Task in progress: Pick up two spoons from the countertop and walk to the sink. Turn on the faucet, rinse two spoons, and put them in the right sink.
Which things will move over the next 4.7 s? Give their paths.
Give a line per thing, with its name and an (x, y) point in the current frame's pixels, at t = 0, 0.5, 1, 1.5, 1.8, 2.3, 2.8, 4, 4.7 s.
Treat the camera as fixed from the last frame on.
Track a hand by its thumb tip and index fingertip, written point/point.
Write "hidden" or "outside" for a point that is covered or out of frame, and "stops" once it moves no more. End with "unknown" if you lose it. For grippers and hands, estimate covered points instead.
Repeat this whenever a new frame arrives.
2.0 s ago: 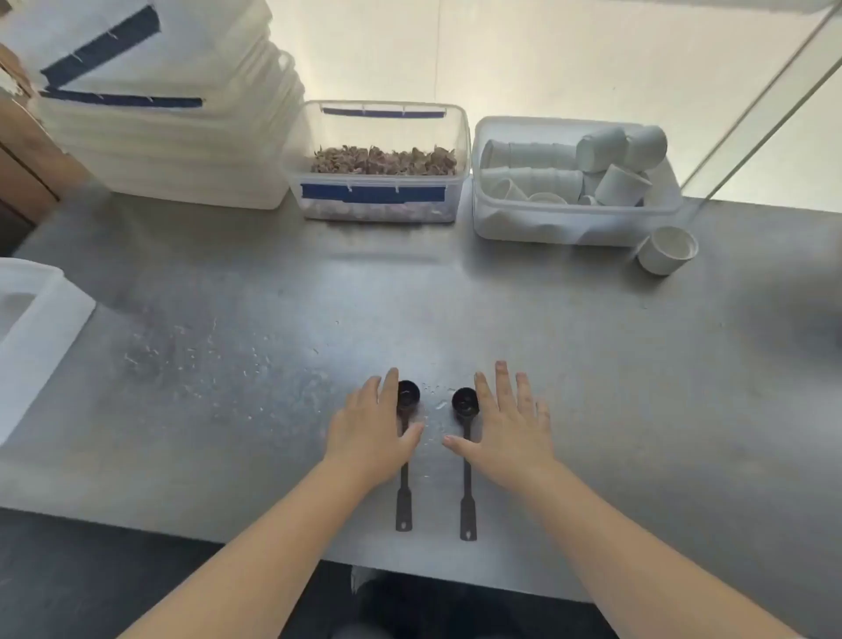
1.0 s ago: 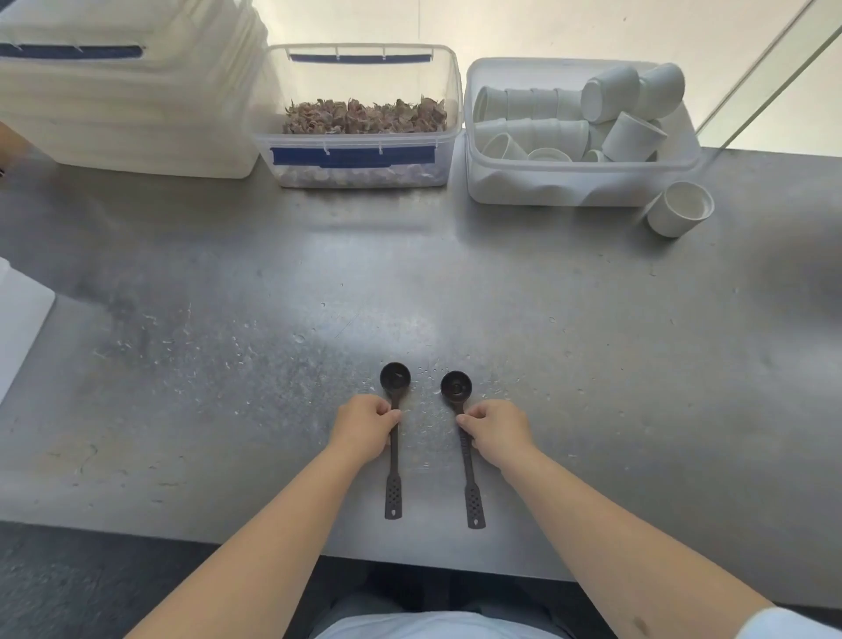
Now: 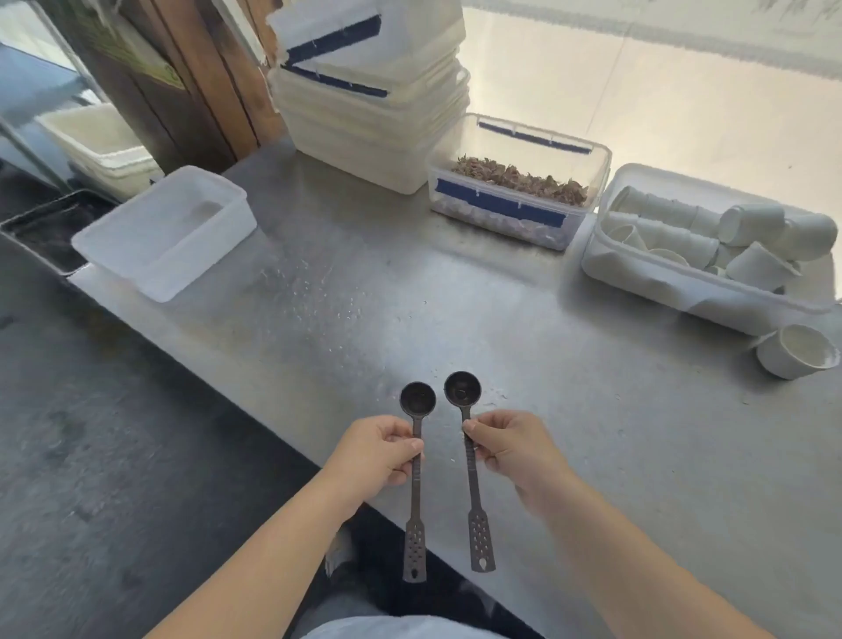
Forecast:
dark brown long-handled measuring spoon: (416, 482) (204, 576) outside outside outside outside hidden hidden outside
dark brown long-handled measuring spoon: (471, 472) (246, 554) outside outside outside outside hidden hidden outside
left hand: (417, 442)/(422, 443) (222, 513)/(226, 504) outside outside outside outside unknown
right hand: (461, 425)/(462, 437) (256, 481)/(255, 505) outside outside outside outside unknown

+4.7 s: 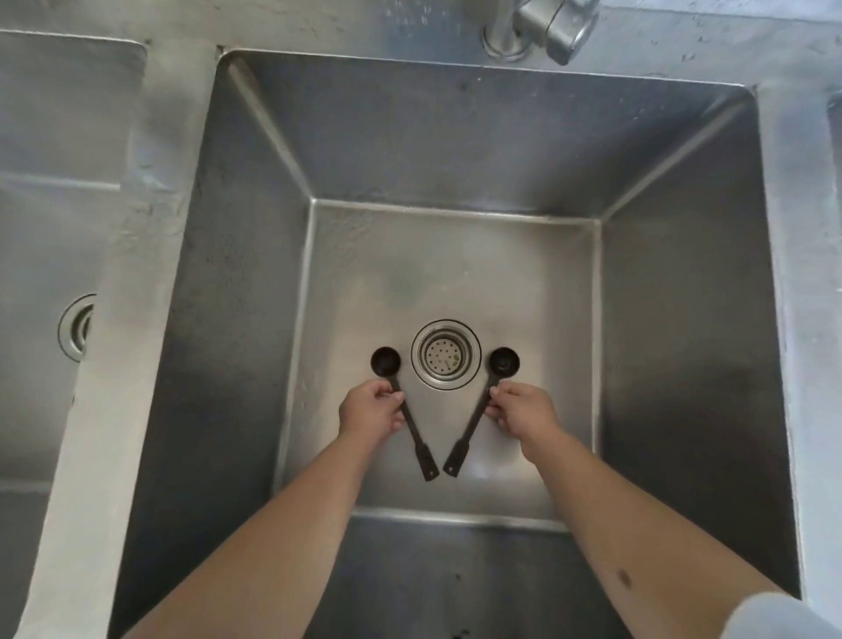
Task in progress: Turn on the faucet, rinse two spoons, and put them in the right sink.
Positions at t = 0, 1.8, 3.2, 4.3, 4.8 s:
dark brown long-handled measuring spoon: (479, 411) (517, 397) (489, 415) (632, 532) (679, 514)
steel faucet lever handle: (579, 18) (550, 36) (572, 27) stops
left hand: (398, 399)/(397, 393) outside (481, 406)/(491, 412) (545, 366)/(549, 358) (555, 341)/(564, 323)
right hand: (492, 393)/(490, 392) outside (486, 398)/(478, 404) (565, 476)/(541, 442) (584, 445)/(553, 432)

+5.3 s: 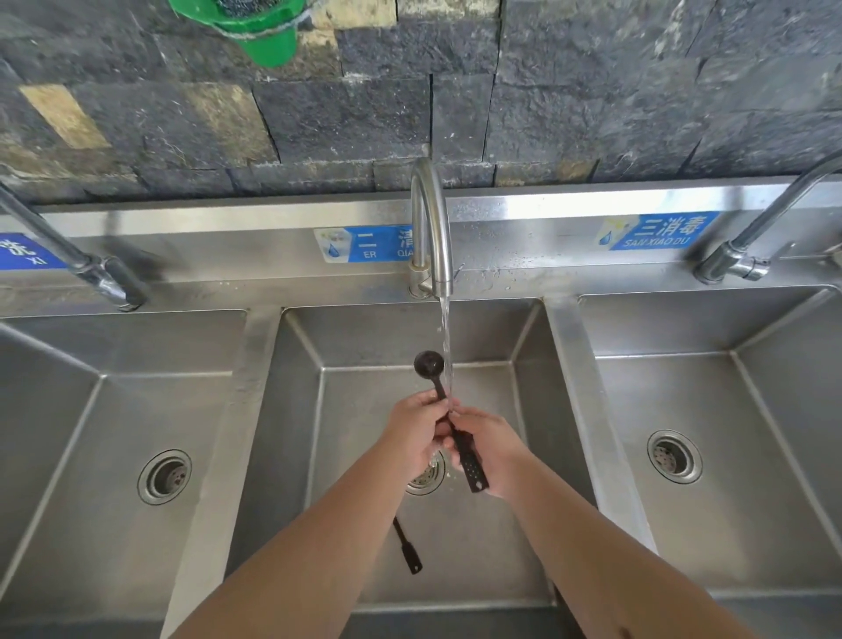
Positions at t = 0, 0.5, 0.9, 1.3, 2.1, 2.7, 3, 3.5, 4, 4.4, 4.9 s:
dark brown long-handled measuring spoon: (450, 422) (429, 376) (469, 450) (469, 456) (434, 376) (492, 472) (529, 481) (701, 472) (654, 484) (637, 489) (636, 474)
left hand: (450, 406)/(458, 407) (423, 366)/(430, 354) (454, 394)/(437, 365) (438, 387)/(454, 387) (438, 382)/(449, 377) (485, 446)/(488, 444) (520, 477)/(533, 466) (687, 456)/(686, 446) (648, 479)/(655, 476) (638, 485)/(636, 485) (695, 430)/(671, 406)
right hand: (447, 418)/(435, 419) (433, 377)/(421, 368) (471, 465)/(460, 452) (476, 491)/(459, 472) (438, 405)/(427, 387) (503, 507)/(498, 509) (533, 533)/(531, 528) (701, 490)/(691, 490) (661, 498)/(662, 501) (641, 499)/(641, 504) (689, 449)/(685, 427)

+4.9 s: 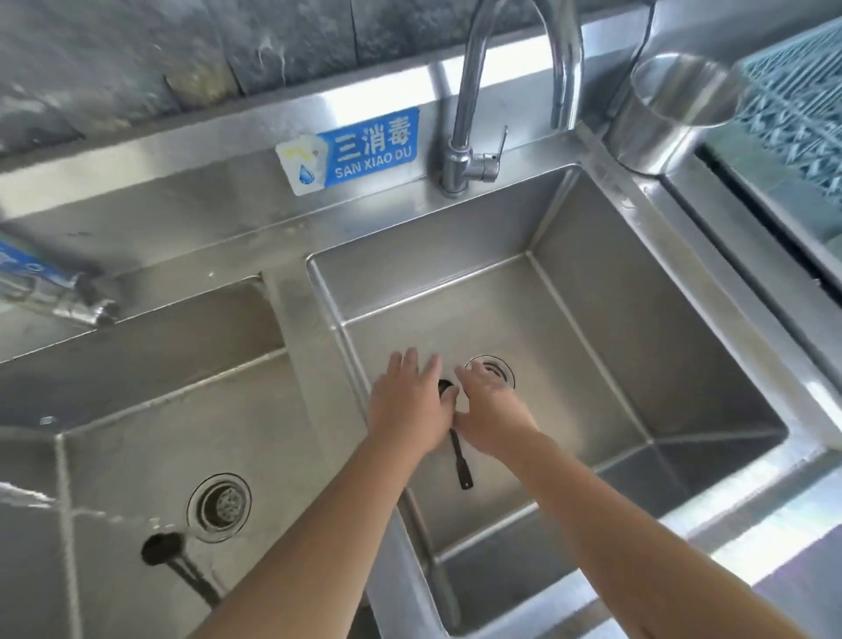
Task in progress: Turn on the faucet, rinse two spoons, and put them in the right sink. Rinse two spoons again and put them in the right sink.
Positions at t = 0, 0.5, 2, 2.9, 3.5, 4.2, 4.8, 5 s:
dark brown long-handled measuring spoon: (195, 580) (195, 580) (193, 588) (180, 576) (102, 522) (56, 520) (169, 627) (146, 611)
left hand: (451, 383)/(433, 359) (155, 548)/(129, 490) (179, 555)/(174, 525) (148, 497)/(148, 492) (121, 495)/(136, 482) (95, 501)/(112, 480) (166, 552)/(168, 539) (156, 547)/(155, 538)
right hand: (452, 404)/(455, 374) (139, 595)/(161, 482) (195, 579)/(180, 587) (179, 611)/(166, 585) (119, 543)/(93, 546) (110, 522)/(64, 515) outside/(187, 625) (179, 631)/(164, 607)

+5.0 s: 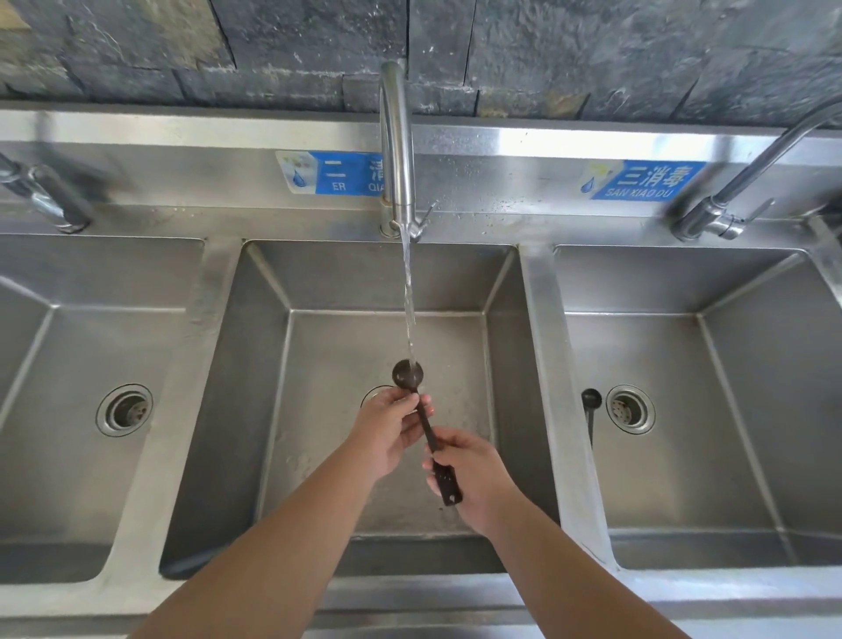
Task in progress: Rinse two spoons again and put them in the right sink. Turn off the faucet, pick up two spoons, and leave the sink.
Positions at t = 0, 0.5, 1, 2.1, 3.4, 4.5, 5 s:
dark brown long-handled measuring spoon: (429, 432) (397, 334) (433, 365) (651, 448) (626, 465) stops
left hand: (420, 400)/(423, 393) (399, 352)/(409, 336) (434, 367)/(440, 363) (651, 451)/(658, 449) (544, 346)/(551, 319) (388, 241)/(400, 192) (383, 250)/(406, 185)
right hand: (431, 460)/(421, 440) (403, 361)/(389, 341) (429, 398)/(421, 373) (656, 458)/(648, 457) (548, 340)/(553, 300) unknown

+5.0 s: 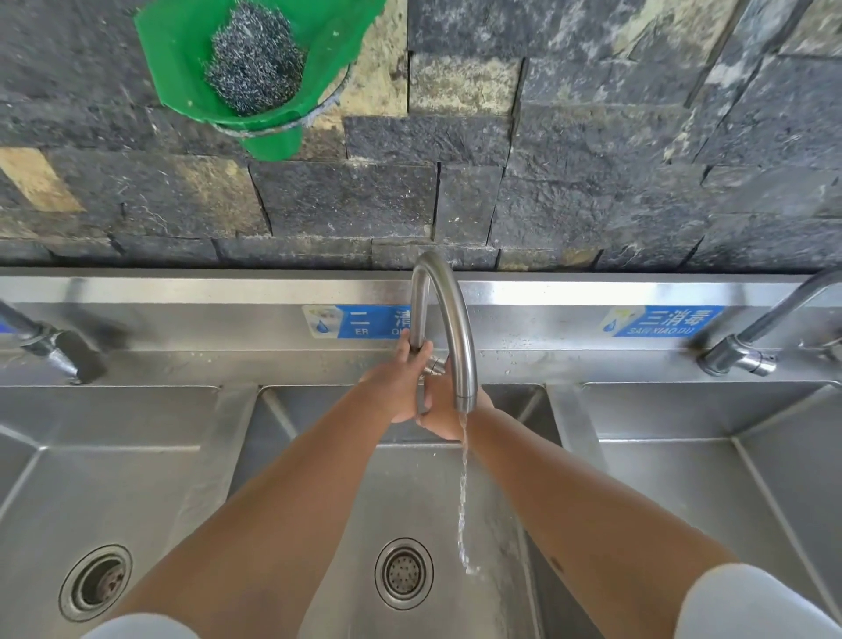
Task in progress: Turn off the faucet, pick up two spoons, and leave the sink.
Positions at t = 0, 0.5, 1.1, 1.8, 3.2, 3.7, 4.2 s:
dark brown long-handled measuring spoon: outside outside outside outside outside outside (778, 609)
dark brown long-handled measuring spoon: (654, 589) (654, 589) (654, 589) (654, 589) (654, 589) (654, 602) (726, 580)
left hand: (408, 401)/(430, 335) (406, 417)/(427, 363) (440, 608)/(432, 521) outside/(595, 615) (708, 630)/(683, 618) (651, 605)/(646, 601) (719, 574)/(737, 573)

